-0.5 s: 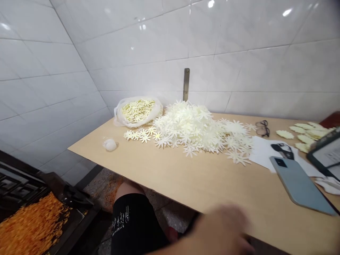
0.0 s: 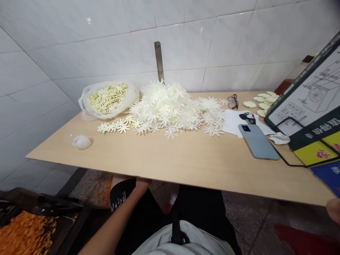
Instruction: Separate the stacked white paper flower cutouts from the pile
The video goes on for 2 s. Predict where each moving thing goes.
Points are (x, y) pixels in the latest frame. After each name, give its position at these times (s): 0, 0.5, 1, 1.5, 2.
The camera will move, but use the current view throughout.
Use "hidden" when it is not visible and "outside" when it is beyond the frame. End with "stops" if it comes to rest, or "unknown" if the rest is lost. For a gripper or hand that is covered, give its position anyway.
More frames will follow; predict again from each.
white paper flower cutout stack: hidden (202, 146) (196, 129) stops

